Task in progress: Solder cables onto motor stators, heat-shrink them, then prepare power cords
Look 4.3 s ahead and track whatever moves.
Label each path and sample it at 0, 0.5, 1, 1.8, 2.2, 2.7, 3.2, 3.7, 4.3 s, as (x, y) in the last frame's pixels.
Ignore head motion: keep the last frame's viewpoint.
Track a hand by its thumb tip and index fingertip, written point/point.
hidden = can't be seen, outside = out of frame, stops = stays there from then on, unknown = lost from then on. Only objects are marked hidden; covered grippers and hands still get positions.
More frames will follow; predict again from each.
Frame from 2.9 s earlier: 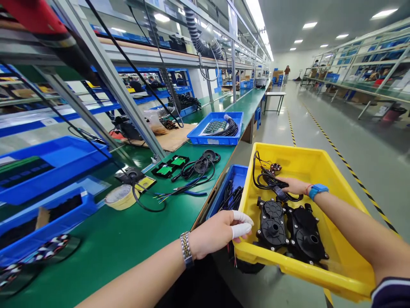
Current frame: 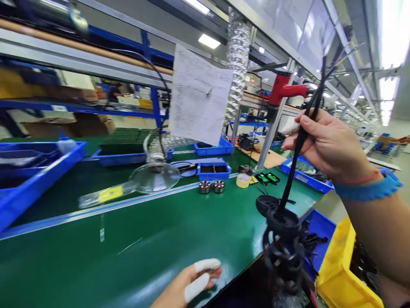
black cable bundle with housing and bare wire ends: (283, 252) outside outside outside outside outside outside outside outside
small blue tray of black heat-shrink sleeves: (213, 169) (213, 169) (213, 169) (213, 169) (215, 169) (222, 156) (235, 213) (229, 214) (225, 214)
left hand: (210, 272)/(221, 265) outside/(68, 304) outside (170, 231)/(169, 240) (168, 232)/(169, 241) (168, 238)/(177, 235) (169, 235)/(173, 235) (173, 263)/(172, 272) (177, 254)/(179, 262)
right hand: (301, 117)/(297, 119) (177, 218)/(179, 219) (153, 238)/(157, 236) (183, 207)/(179, 210) (217, 172)/(217, 170) (227, 165)/(230, 166) (248, 227)/(252, 229) (245, 229)/(241, 223) (225, 225)/(226, 227)

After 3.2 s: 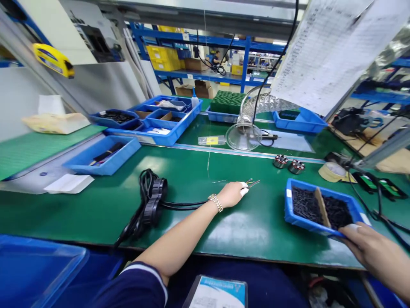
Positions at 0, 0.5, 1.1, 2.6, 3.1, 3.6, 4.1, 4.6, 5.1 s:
black cable bundle with housing and bare wire ends: (150, 204) (157, 198) (164, 191) (161, 194) stops
left hand: (249, 192)/(250, 192) (252, 215)/(249, 221) (255, 210)/(253, 216) (250, 194)/(251, 194) (251, 195)/(249, 193) (249, 187)/(249, 194) stops
right hand: (337, 235)/(340, 239) (329, 233)/(325, 224) (303, 214)/(302, 216) (266, 181)/(266, 182) (253, 188)/(254, 189) (266, 180)/(265, 179) stops

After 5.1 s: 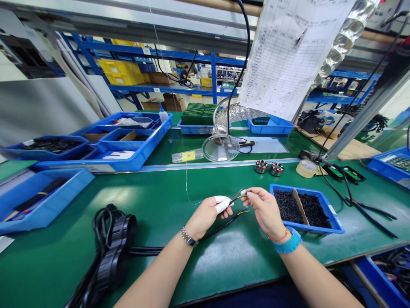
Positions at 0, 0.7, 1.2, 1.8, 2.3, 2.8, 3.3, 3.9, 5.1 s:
black cable bundle with housing and bare wire ends: (115, 244) (114, 245) (114, 245) (116, 242) (116, 241) (115, 242) (114, 242) (109, 246) (107, 248)
left hand: (232, 202)/(233, 211) (232, 205)/(230, 202) (231, 203)/(230, 201) (231, 208)/(232, 206) (232, 211)/(231, 214) (233, 210)/(233, 210) (233, 209)/(233, 209) (231, 199)/(231, 197) (232, 201)/(231, 199)
right hand: (248, 194)/(246, 193) (245, 195)/(243, 192) (243, 196)/(242, 197) (287, 201)/(285, 205) (290, 205)/(287, 208) (284, 200)/(281, 202) (289, 201)/(289, 207) (241, 200)/(240, 203) (245, 187)/(245, 187)

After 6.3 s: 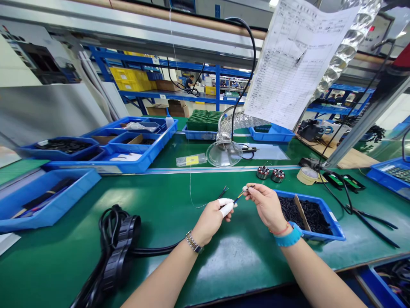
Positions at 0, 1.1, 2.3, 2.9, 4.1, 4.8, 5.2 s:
black cable bundle with housing and bare wire ends: (119, 245) (119, 245) (120, 246) (122, 236) (123, 224) (133, 236) (144, 239)
small blue tray of black heat-shrink sleeves: (304, 216) (304, 216) (304, 216) (304, 215) (276, 151) (279, 155) (279, 155)
ring-shaped copper-wound motor stator: (263, 172) (263, 172) (263, 172) (263, 172) (263, 172) (261, 200) (261, 204)
left hand: (236, 205)/(237, 209) (236, 204)/(236, 204) (234, 203)/(234, 209) (235, 218)/(237, 210) (239, 252)/(241, 250) (246, 225)/(247, 216) (258, 204)/(256, 205)
right hand: (249, 188)/(246, 186) (238, 202)/(236, 204) (243, 202)/(243, 204) (317, 233)/(311, 228) (275, 157)/(275, 154) (267, 207)/(263, 196) (257, 213)/(259, 197)

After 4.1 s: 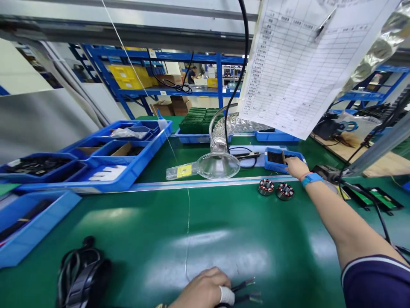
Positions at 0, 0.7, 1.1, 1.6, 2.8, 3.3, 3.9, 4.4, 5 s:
black cable bundle with housing and bare wire ends: (83, 275) (77, 303) outside outside outside outside stops
ring-shaped copper-wound motor stator: (266, 187) (261, 233) (261, 238) (265, 247) (265, 251) (267, 252) (259, 221) stops
ring-shaped copper-wound motor stator: (285, 192) (285, 192) (285, 192) (285, 192) (285, 192) (285, 192) (286, 204) (285, 245) (272, 273)
left hand: outside (238, 278)/(242, 260) (257, 242)/(255, 240) (261, 242)/(256, 237) (262, 235)/(260, 234) (251, 256)/(245, 241) (255, 231)/(247, 215) (268, 256)/(270, 248) (270, 254)/(265, 256)
right hand: (282, 167)/(283, 163) (270, 246)/(265, 228) (257, 253)/(260, 228) (263, 267)/(262, 238) (266, 272)/(262, 241) (300, 204)/(292, 192) (300, 219)/(297, 202) (294, 269)/(292, 242) (278, 305)/(281, 274)

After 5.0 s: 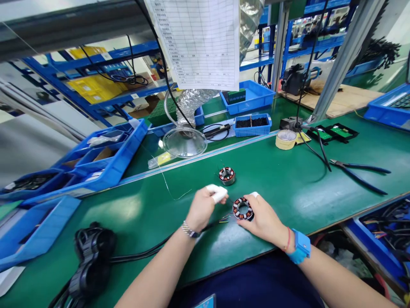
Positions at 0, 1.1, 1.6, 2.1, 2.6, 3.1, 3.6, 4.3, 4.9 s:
ring-shaped copper-wound motor stator: (243, 209) (241, 209) (240, 210) (242, 210) (240, 212) (241, 215) (242, 211) (244, 219) (244, 219)
black corded soldering iron: (300, 127) (300, 127) (300, 127) (300, 127) (300, 127) (300, 127) (300, 127) (302, 125) (317, 133)
thin silver solder wire: (167, 183) (167, 183) (167, 183) (167, 183) (167, 183) (167, 183) (167, 183) (171, 175) (162, 179)
left hand: (224, 189)/(223, 192) (223, 201)/(221, 203) (227, 200)/(226, 207) (234, 216)/(234, 219) (221, 208)/(220, 207) (226, 215)/(229, 212) (220, 189)/(221, 184) (186, 191)/(188, 195) (194, 190)/(197, 188)
right hand: (239, 222)/(241, 203) (236, 216)/(245, 208) (236, 216)/(245, 208) (239, 223)/(242, 203) (236, 223)/(243, 210) (240, 229)/(243, 212) (246, 229)/(237, 204) (304, 120)/(302, 122) (317, 134)/(319, 133)

